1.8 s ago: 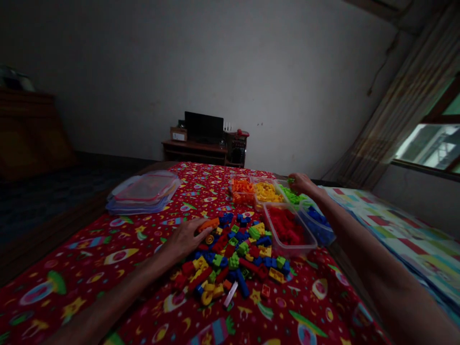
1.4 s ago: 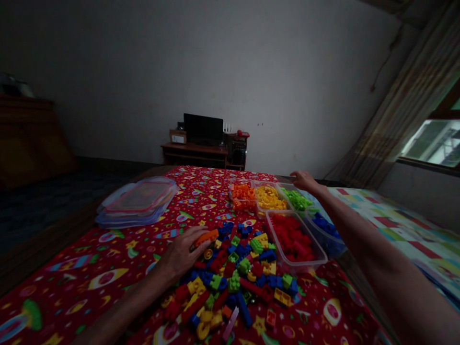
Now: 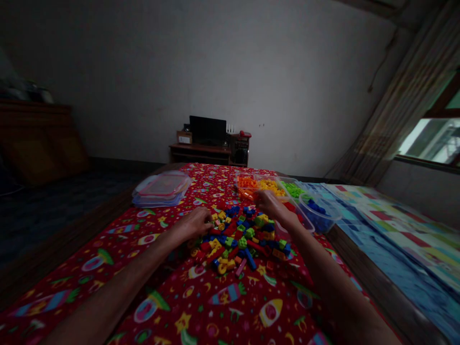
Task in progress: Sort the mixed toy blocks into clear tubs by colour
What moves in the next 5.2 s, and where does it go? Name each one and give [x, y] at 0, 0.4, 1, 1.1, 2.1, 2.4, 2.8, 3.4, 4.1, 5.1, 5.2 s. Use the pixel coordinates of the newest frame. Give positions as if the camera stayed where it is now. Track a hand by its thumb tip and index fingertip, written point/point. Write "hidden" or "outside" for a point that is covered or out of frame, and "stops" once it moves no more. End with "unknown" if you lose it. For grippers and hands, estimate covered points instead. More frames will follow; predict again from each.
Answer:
long orange toy block: [248, 195] [247, 172] hidden hidden hidden hidden hidden hidden hidden hidden hidden
green toy block: hidden hidden [225, 213] [229, 213] [231, 211] [235, 208] [291, 174] hidden hidden hidden hidden
right hand: [258, 202]/[253, 200] [248, 171]/[250, 172] [237, 213]/[229, 207] [236, 222]/[223, 214] [238, 220]/[232, 210] [244, 214]/[240, 210] [295, 178]/[294, 178] [292, 175]/[292, 173] [255, 220]/[248, 213] [255, 222]/[247, 222] [254, 220]/[245, 218]

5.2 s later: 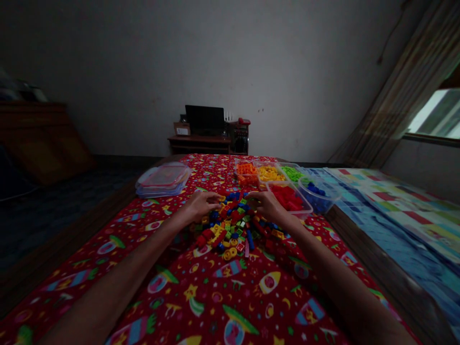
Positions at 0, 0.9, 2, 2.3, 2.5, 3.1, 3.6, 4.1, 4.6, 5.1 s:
green toy block: hidden hidden [253, 193] [295, 167] hidden hidden hidden hidden hidden hidden
left hand: [223, 206]/[222, 201] [238, 198]/[233, 193] [219, 188]/[221, 184] [201, 193]/[202, 191] [200, 197]/[203, 196] [203, 198]/[206, 198] [211, 210]/[217, 204] [218, 207]/[222, 204] [229, 215]/[228, 213] [226, 213]/[227, 210]
right hand: [252, 204]/[244, 203] [232, 212]/[231, 211] [253, 196]/[250, 194] [291, 172]/[291, 173] [298, 163]/[299, 165] [289, 157]/[287, 160] [248, 200]/[240, 200] [244, 207]/[235, 201] [234, 209]/[232, 209] [236, 207]/[231, 204]

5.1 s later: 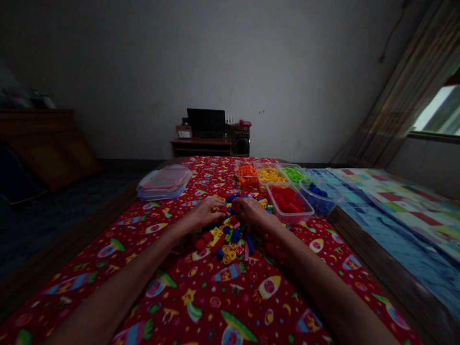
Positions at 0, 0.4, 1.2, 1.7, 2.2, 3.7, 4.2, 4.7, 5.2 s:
pile of mixed toy blocks: [233, 230] [233, 230] [233, 230] [233, 230] [233, 230] [234, 221] [237, 219] [234, 221] [228, 224]
left hand: [226, 215]/[227, 212] [226, 204]/[226, 194] [211, 199]/[216, 196] [207, 206]/[213, 199] [216, 201]/[216, 196] [293, 251]/[295, 248] [251, 224]/[256, 219] [235, 272]/[252, 263] [226, 206]/[229, 205]
right hand: [236, 209]/[231, 206] [234, 204]/[226, 196] [232, 212]/[229, 210] [251, 194]/[247, 190] [294, 174]/[290, 172] [274, 180]/[269, 181] [270, 186]/[265, 188] [257, 199]/[252, 202] [249, 211]/[243, 207]

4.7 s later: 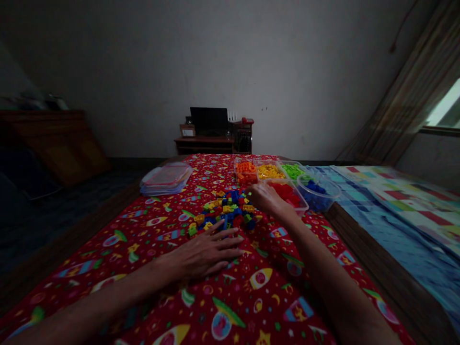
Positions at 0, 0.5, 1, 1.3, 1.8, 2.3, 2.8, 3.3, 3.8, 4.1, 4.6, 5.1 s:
blue toy block: hidden hidden hidden [232, 196] [240, 193] [311, 173] hidden hidden hidden hidden hidden hidden
blue toy block: hidden hidden hidden hidden hidden hidden hidden hidden [222, 202] [226, 202] [297, 167] hidden
pile of mixed toy blocks: [226, 215] [215, 218] stops
left hand: [227, 264]/[244, 257] [222, 202]/[226, 201] [221, 212]/[226, 208] [220, 211]/[223, 208] [227, 206]/[226, 205] [213, 214]/[218, 210] [214, 206]/[218, 201] [218, 202]/[220, 194] [219, 209]/[224, 195] [224, 205]/[226, 192] [216, 196]/[220, 195] [209, 201]/[212, 198]
right hand: [252, 195]/[248, 198] [245, 207]/[239, 204] [246, 203]/[235, 200] [236, 198]/[232, 200] [242, 192]/[237, 191] [309, 172]/[311, 169] [233, 204]/[225, 201] [233, 210]/[227, 208] [229, 207]/[224, 203] [224, 212]/[218, 208] [292, 169]/[291, 163] [272, 175]/[268, 173]

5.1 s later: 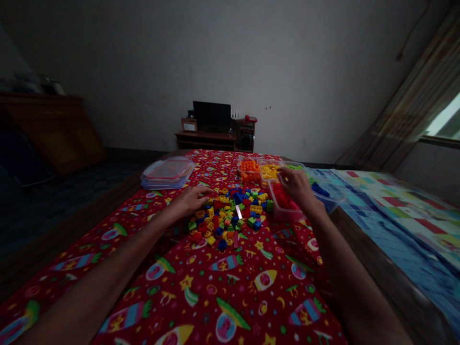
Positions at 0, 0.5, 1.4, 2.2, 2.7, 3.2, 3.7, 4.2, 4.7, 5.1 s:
bunch of red toy blocks: hidden hidden hidden hidden hidden [235, 198] [245, 192] [245, 197] [239, 203] [236, 203]
left hand: [213, 198]/[216, 195] [213, 207]/[217, 204] [223, 201]/[223, 189] [217, 213]/[225, 209] [217, 212]/[226, 202] [228, 209]/[235, 189] [227, 210]/[231, 205] [233, 216]/[233, 210] [235, 207]/[237, 204] [234, 207]/[235, 209]
right hand: [279, 175]/[275, 172] [248, 206]/[240, 201] [243, 206]/[233, 194] [244, 201]/[239, 197] [244, 204]/[237, 200] [237, 205]/[228, 200] [245, 199]/[238, 194] [248, 204]/[241, 200] [245, 208]/[238, 205] [236, 209]/[229, 203]

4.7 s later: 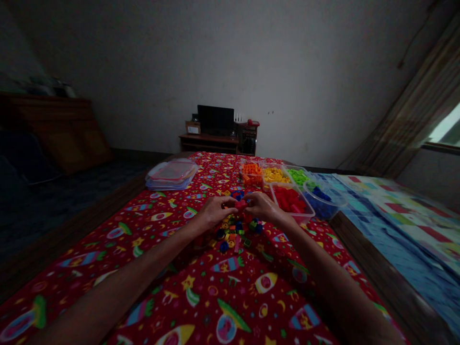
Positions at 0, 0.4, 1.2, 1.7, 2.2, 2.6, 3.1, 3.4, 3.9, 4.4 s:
red toy block: hidden hidden hidden hidden hidden [226, 209] [216, 211] hidden hidden hidden
left hand: [237, 210]/[239, 206] [236, 210]/[237, 211] [209, 233]/[209, 204] [233, 235]/[229, 202] [225, 186]/[227, 182] [225, 214]/[227, 211] [216, 218]/[216, 216] [225, 212]/[219, 217] [238, 201]/[230, 211] [213, 189]/[216, 188]
right hand: [246, 210]/[240, 207] [238, 211]/[231, 206] [274, 186]/[270, 185] [250, 208]/[247, 209] [256, 205]/[253, 207] [247, 214]/[241, 212] [248, 209]/[242, 203] [243, 208]/[237, 200] [241, 207]/[236, 199] [290, 195]/[285, 185]

